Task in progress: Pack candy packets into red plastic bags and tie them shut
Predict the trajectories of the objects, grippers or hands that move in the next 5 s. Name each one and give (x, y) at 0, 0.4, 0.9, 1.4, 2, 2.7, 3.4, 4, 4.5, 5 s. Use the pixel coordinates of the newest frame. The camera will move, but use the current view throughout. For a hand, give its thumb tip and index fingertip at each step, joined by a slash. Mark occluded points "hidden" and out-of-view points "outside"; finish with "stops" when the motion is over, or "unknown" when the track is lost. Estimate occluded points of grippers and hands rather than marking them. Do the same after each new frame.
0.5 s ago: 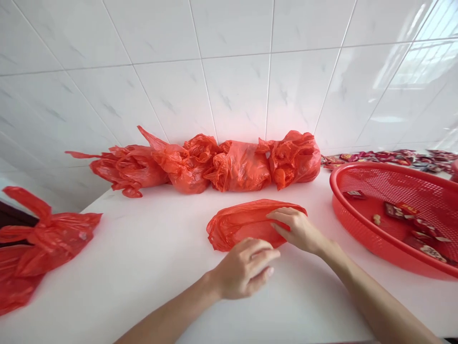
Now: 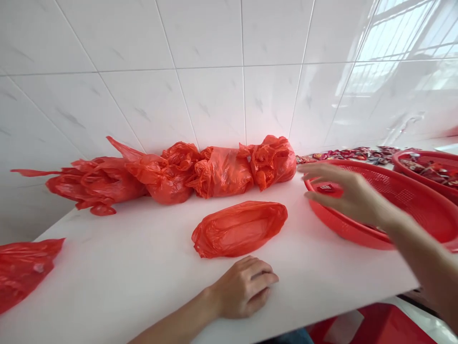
handful of red candy packets: (370, 210) (370, 210) (370, 213) (362, 214) (365, 194) (254, 214) (239, 233) (240, 229) (244, 237) (244, 237)
left hand: (269, 290)/(278, 283) (268, 286)/(277, 285) (265, 283)/(274, 288) (266, 282)/(273, 287) (267, 284)/(273, 287) (266, 280)/(270, 280) (245, 249)/(252, 248) (236, 242)/(239, 225) (230, 221)/(227, 235) (238, 227)/(238, 222)
right hand: (305, 193)/(293, 174) (372, 205)/(356, 188) (379, 220)/(345, 205) (364, 213)/(348, 213) (341, 190)/(348, 191) (248, 215)/(245, 210) (247, 214)/(241, 211) (252, 223)/(245, 221) (250, 221)/(240, 221) (238, 229)/(238, 229)

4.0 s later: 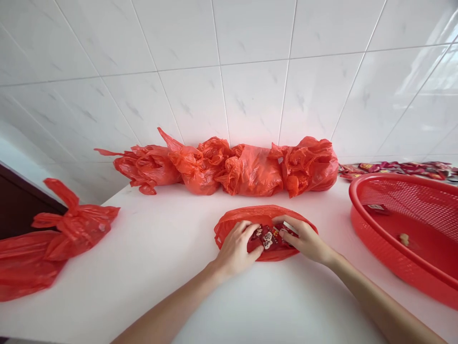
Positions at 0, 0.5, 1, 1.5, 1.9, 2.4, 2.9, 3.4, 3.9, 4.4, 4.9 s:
handful of red candy packets: (269, 236) (272, 245) stops
dark red candy packet with round white label: hidden (250, 226) (257, 225) (270, 235) (271, 235) (271, 238) (271, 237) (271, 237) (270, 237) (268, 235) (265, 232)
left hand: (258, 245)/(262, 228) (256, 222)/(250, 236) (265, 231)/(263, 226) (268, 240)/(272, 241) (268, 238)/(269, 245) (271, 243)/(274, 244) (270, 244)/(265, 249) (266, 231)/(266, 245) (267, 232)/(268, 237) (262, 228)/(264, 239) (258, 224)/(260, 234)
right hand: (279, 229)/(271, 225) (276, 227)/(265, 224) (264, 234)/(264, 233) (273, 227)/(275, 231) (276, 226)/(278, 230) (273, 229)/(277, 238) (275, 227)/(280, 238) (275, 229)/(279, 240) (274, 231)/(276, 239) (275, 227)/(284, 238) (272, 231)/(272, 237)

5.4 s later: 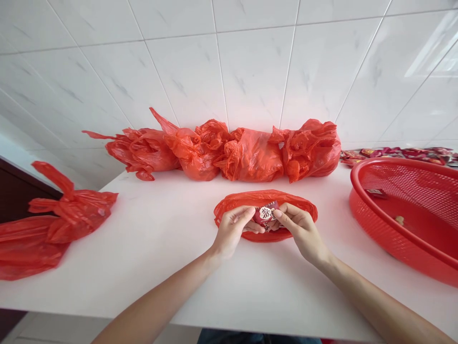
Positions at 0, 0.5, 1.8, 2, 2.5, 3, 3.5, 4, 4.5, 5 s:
dark red candy packet with round white label: (266, 213) (270, 207) (272, 210) (272, 210) (271, 210) (270, 212) (270, 214) (271, 213) (270, 213) (278, 204)
left hand: (258, 207)/(262, 216) (266, 216)/(267, 221) (267, 219)/(262, 228) (267, 219)/(262, 229) (268, 220)/(264, 228) (267, 220)/(265, 228) (266, 221)/(260, 229) (265, 221)/(259, 229) (263, 220)/(257, 229) (263, 222)/(266, 225)
right hand: (274, 210)/(275, 223) (279, 206)/(279, 219) (277, 208)/(275, 220) (277, 209)/(275, 220) (276, 209)/(276, 222) (276, 209)/(274, 222) (277, 212)/(273, 223) (277, 210)/(276, 222) (278, 208)/(275, 221) (287, 200)/(287, 214)

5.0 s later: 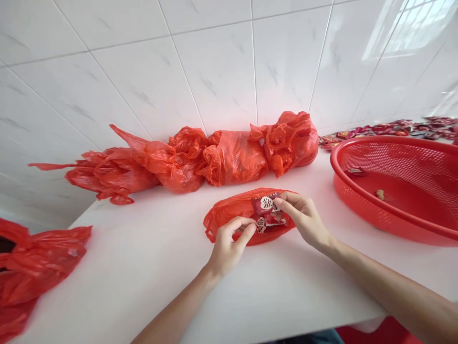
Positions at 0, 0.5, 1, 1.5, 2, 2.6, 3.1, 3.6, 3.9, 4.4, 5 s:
dark red candy packet with round white label: (266, 204) (272, 196) (272, 195) (262, 216) hidden hidden hidden hidden hidden hidden hidden
red candy packet with white ends: (276, 219) (275, 217) (251, 201) (239, 208) (256, 228) (255, 221) stops
left hand: (255, 225)/(259, 227) (266, 239)/(275, 232) (250, 222)/(255, 206) (238, 210)/(234, 199) (252, 228)/(255, 209) (252, 218)/(258, 233) (255, 220)/(259, 225) (260, 229)/(260, 224) (258, 227)/(257, 222) (257, 226)/(258, 223) (257, 225)/(258, 226)
right hand: (274, 198)/(277, 212) (279, 192)/(283, 206) (280, 191)/(281, 204) (266, 207)/(268, 210) (262, 218)/(259, 217) (263, 217)/(272, 222) (265, 219)/(274, 220) (267, 222)/(279, 221) (266, 214)/(274, 227) (264, 217)/(268, 230) (263, 215)/(269, 229)

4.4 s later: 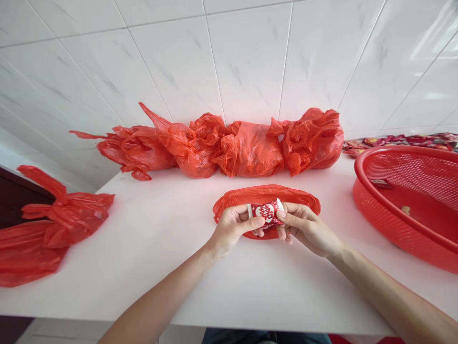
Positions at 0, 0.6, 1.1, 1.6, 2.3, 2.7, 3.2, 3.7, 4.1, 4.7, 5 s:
red candy packet with white ends: (266, 213) (266, 213) (268, 213) (267, 212) (267, 214) (269, 214) (266, 219) (269, 210) (269, 210) (269, 210) (276, 198)
left hand: (268, 219)/(268, 217) (268, 218)/(267, 220) (263, 208)/(264, 228) (268, 217)/(264, 237) (268, 222)/(263, 243) (269, 221)/(270, 225) (262, 211)/(259, 227) (262, 229)/(264, 212) (254, 219)/(257, 205) (255, 219)/(261, 199) (258, 223)/(263, 197)
right hand: (276, 211)/(278, 226) (275, 210)/(278, 224) (277, 207)/(277, 220) (277, 209)/(277, 221) (276, 213)/(278, 221) (275, 216)/(277, 221) (272, 217)/(272, 222) (280, 205)/(280, 196) (288, 209)/(282, 203) (272, 222)/(263, 205) (283, 193)/(281, 199)

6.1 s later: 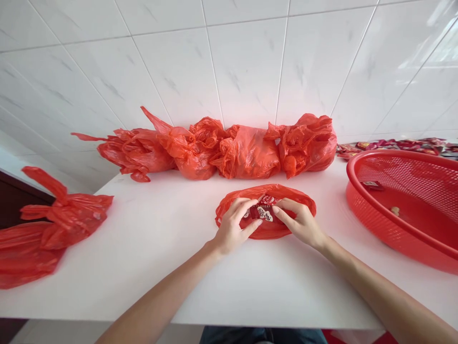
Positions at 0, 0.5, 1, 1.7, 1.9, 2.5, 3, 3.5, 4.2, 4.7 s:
open red plastic bag: (266, 211) (266, 211) (266, 211) (266, 211) (266, 211) (266, 211) (266, 211) (270, 210) (268, 202) (282, 190)
small red and gold candy packet: (286, 220) (286, 220) (286, 220) (282, 215) (280, 217) (266, 218) (264, 213) (282, 215) hidden hidden
left hand: (258, 218)/(260, 202) (245, 213)/(252, 198) (245, 217)/(250, 198) (247, 217)/(252, 200) (252, 217)/(257, 205) (264, 217)/(266, 219) (261, 214)/(260, 218) (239, 206)/(243, 203) (226, 204)/(227, 189) (222, 154)/(222, 144)
right hand: (272, 206)/(272, 218) (276, 207)/(272, 209) (291, 225)/(277, 207) (284, 212)/(284, 214) (277, 212)/(280, 214) (267, 225)/(267, 220) (271, 212)/(272, 221) (295, 194)/(291, 194) (311, 180)/(309, 185) (338, 134)/(324, 148)

